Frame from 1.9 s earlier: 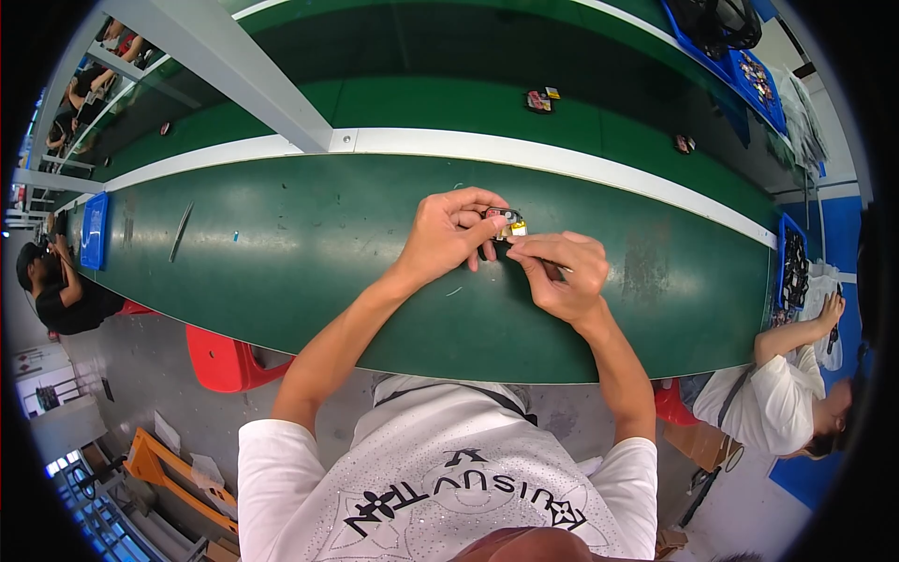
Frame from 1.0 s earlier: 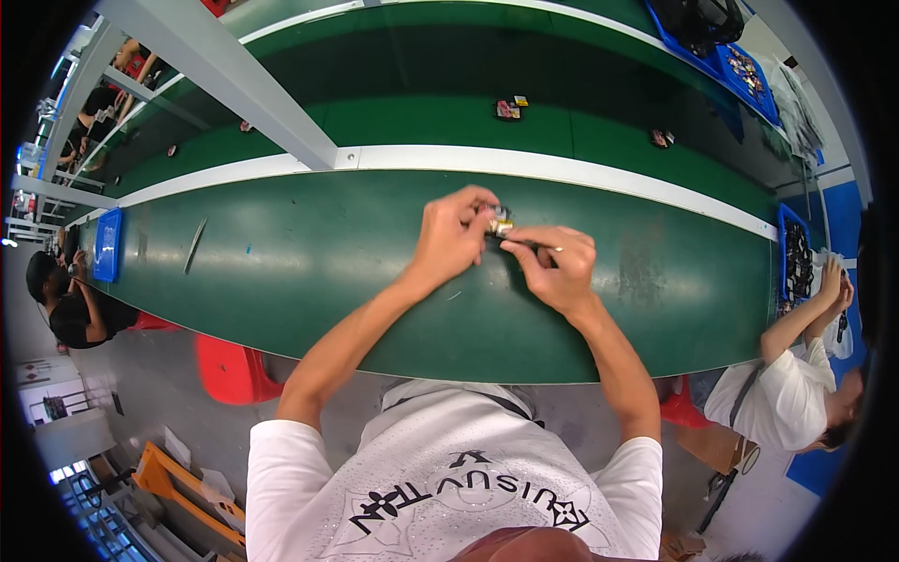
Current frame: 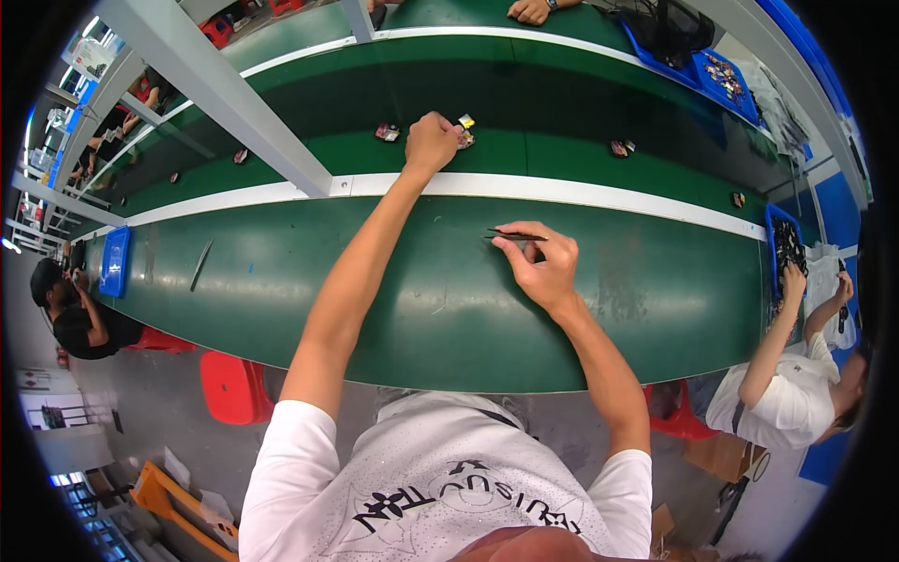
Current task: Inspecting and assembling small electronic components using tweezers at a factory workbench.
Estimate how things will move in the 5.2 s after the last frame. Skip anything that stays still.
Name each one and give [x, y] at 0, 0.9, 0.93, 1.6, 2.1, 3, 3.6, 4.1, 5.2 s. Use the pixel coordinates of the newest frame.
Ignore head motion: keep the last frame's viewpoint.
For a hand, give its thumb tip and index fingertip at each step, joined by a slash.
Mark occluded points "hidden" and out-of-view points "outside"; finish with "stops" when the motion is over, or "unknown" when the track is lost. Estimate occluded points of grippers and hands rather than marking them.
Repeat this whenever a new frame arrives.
black tweezers: [517, 236] [523, 237] [523, 237] [524, 234] [531, 232] [525, 234] [528, 248] [527, 252] [515, 269]
small electronic module with battery: [464, 133] [452, 232] [452, 232] [461, 231] [457, 225] [467, 232] [469, 237] stops
left hand: [459, 128]/[450, 135] [467, 236]/[464, 237] [467, 236]/[464, 237] [473, 240]/[472, 235] [472, 237]/[472, 228] stops
right hand: [500, 238]/[508, 231] [503, 243]/[511, 235] [502, 244]/[510, 236] [507, 242]/[511, 234] [513, 239]/[518, 230] [508, 242]/[510, 234] [504, 251]/[511, 245] [503, 254]/[508, 247] [495, 267]/[497, 262]

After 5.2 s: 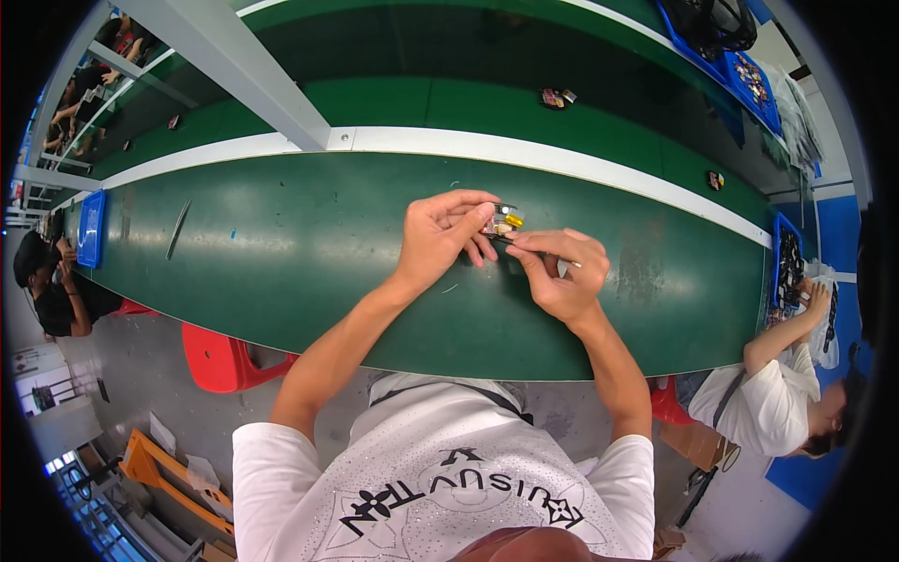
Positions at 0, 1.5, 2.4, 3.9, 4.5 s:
black tweezers: [539, 251] [521, 234] [542, 210] [548, 214] [552, 219]
small electronic module with battery: [501, 223] [381, 79] stops
small electronic module with battery: [556, 98] [520, 89] [494, 222] [502, 219] [502, 217]
left hand: [489, 209]/[498, 199] [510, 79]/[491, 79] [480, 207]/[478, 205] [489, 213]/[495, 200] [489, 206]/[499, 200]
right hand: [516, 246]/[521, 242] [507, 229]/[515, 225] [519, 216]/[529, 208] [525, 222]/[530, 214] [528, 222]/[533, 213]

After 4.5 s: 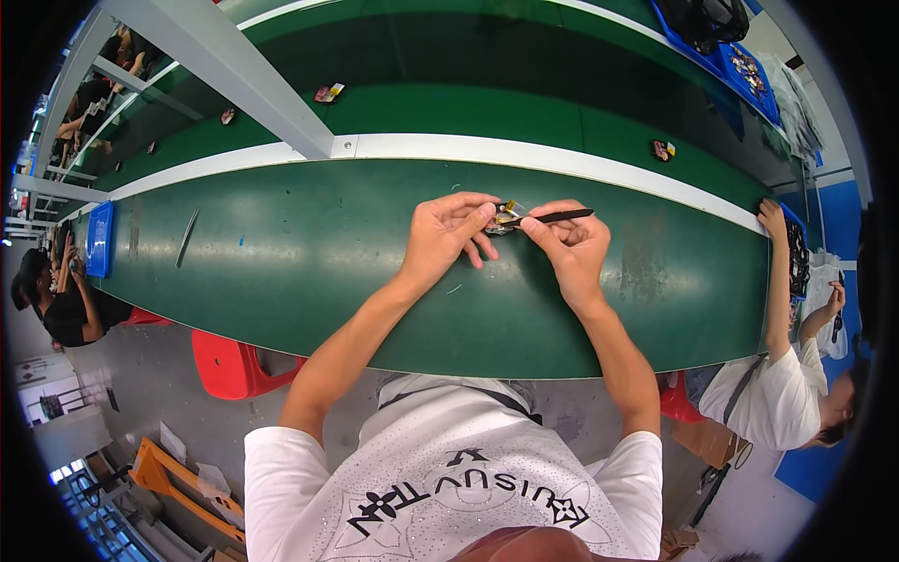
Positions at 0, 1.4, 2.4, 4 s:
black tweezers: [552, 218] [553, 222] [554, 221] [535, 232]
right hand: [528, 222]/[533, 214] [525, 224]/[533, 219] [531, 221]/[536, 215] [512, 237]/[520, 226]

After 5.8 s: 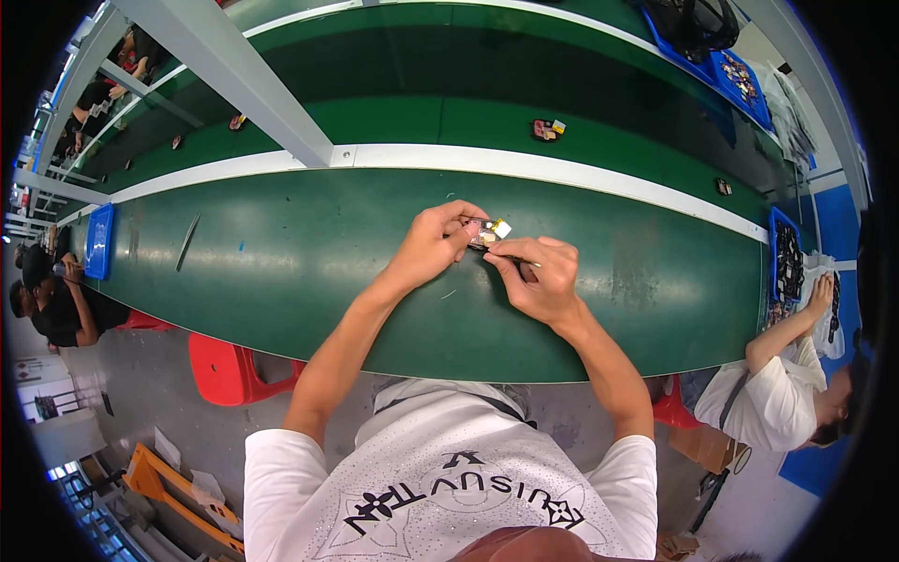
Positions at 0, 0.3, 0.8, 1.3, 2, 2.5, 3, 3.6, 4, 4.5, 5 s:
black tweezers: [508, 256] [512, 258] [511, 269] [504, 255] [539, 216] [530, 218] [531, 224] [532, 228] [544, 221] [546, 223] [547, 236]
small electronic module with battery: [486, 233] [488, 231] [483, 234] [482, 233] [430, 92] [394, 103] stops
small electronic module with battery: [548, 129] [548, 129] [548, 129] [548, 129] [548, 129] [527, 130] [520, 214] [497, 220] [507, 224] stops
left hand: [477, 225]/[485, 219] [482, 227]/[487, 221] [478, 237]/[480, 224] [477, 234]/[478, 223] [428, 92]/[409, 91] [479, 110]/[469, 117] [465, 192]/[465, 193] [484, 210]/[481, 209] [490, 216]/[490, 213] [491, 212]/[495, 211] [491, 207]/[502, 208]
right hand: [493, 254]/[499, 254] [494, 254]/[500, 252] [489, 262]/[493, 260] [491, 255]/[498, 254] [521, 215]/[529, 206] [515, 219]/[524, 214] [510, 229]/[518, 222] [514, 232]/[522, 222] [523, 226]/[529, 220] [523, 228]/[530, 221] [521, 234]/[529, 230]

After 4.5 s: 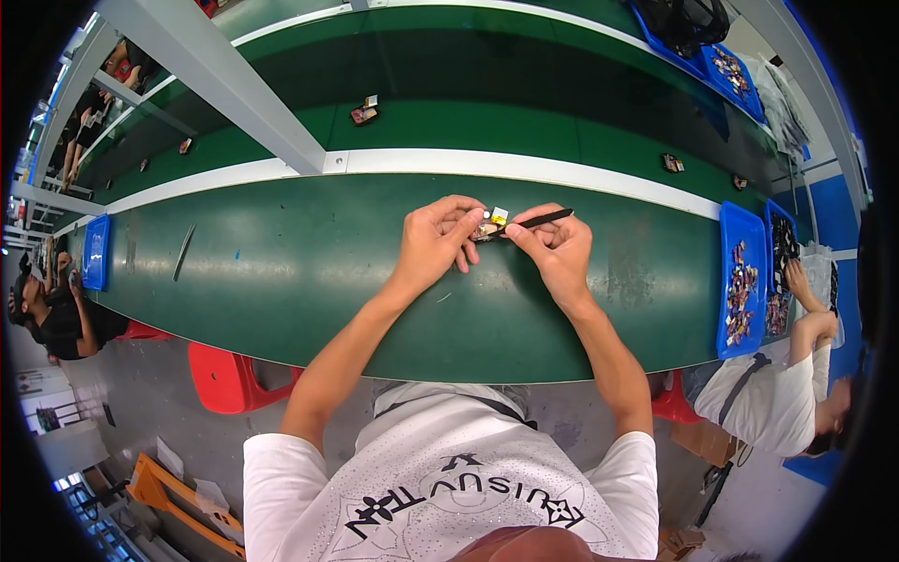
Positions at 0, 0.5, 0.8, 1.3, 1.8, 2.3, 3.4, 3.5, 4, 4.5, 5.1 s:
black tweezers: [534, 222] [535, 234] [534, 234] [530, 236] [524, 240] [525, 241] [523, 250] [523, 250] [512, 242] [517, 229] [514, 236]
small electronic module with battery: [490, 225] [491, 221] [490, 220] [486, 220] [486, 218] [489, 221] [491, 224] [489, 224] [481, 223] [413, 96] [373, 112]
small electronic module with battery: [673, 163] [673, 163] [673, 163] [673, 163] [673, 163] [673, 163] [673, 163] [673, 163] [673, 163] [673, 163] [612, 146]
left hand: [479, 213]/[483, 211] [478, 208]/[490, 208] [479, 209]/[488, 205] [475, 209]/[482, 205] [473, 209]/[480, 204] [475, 212]/[483, 206] [484, 223]/[485, 211] [483, 222]/[483, 211] [475, 221]/[478, 212] [406, 94]/[390, 84] [583, 135]/[563, 140]
right hand: [511, 227]/[517, 220] [509, 234]/[516, 229] [509, 235]/[517, 229] [507, 238]/[515, 229] [503, 241]/[512, 231] [502, 240]/[510, 235] [501, 244]/[507, 243] [501, 245]/[506, 242] [496, 242]/[500, 240] [505, 227]/[512, 224] [501, 229]/[505, 225]

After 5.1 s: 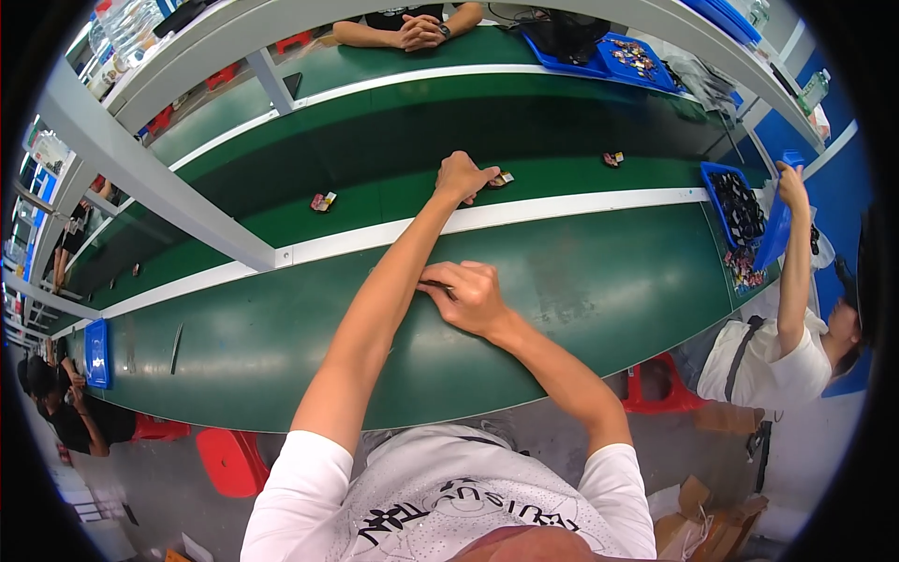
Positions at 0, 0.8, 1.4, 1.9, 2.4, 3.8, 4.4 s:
black tweezers: [438, 285] [442, 273] [452, 274] [454, 272] [451, 275] [457, 264] [455, 276]
small electronic module with battery: [500, 178] [385, 271] [376, 274] stops
left hand: [495, 174]/[477, 185] [398, 265]/[401, 259] [404, 272]/[409, 266] [405, 273]/[409, 265] [404, 273]/[408, 264] [406, 274]/[411, 264] [407, 275]/[419, 270]
right hand: [427, 283]/[426, 278] [425, 287]/[430, 276] [437, 279]/[442, 272] [436, 278]/[444, 269] [436, 279]/[442, 268] [442, 275]/[444, 268] [437, 283]/[440, 277]

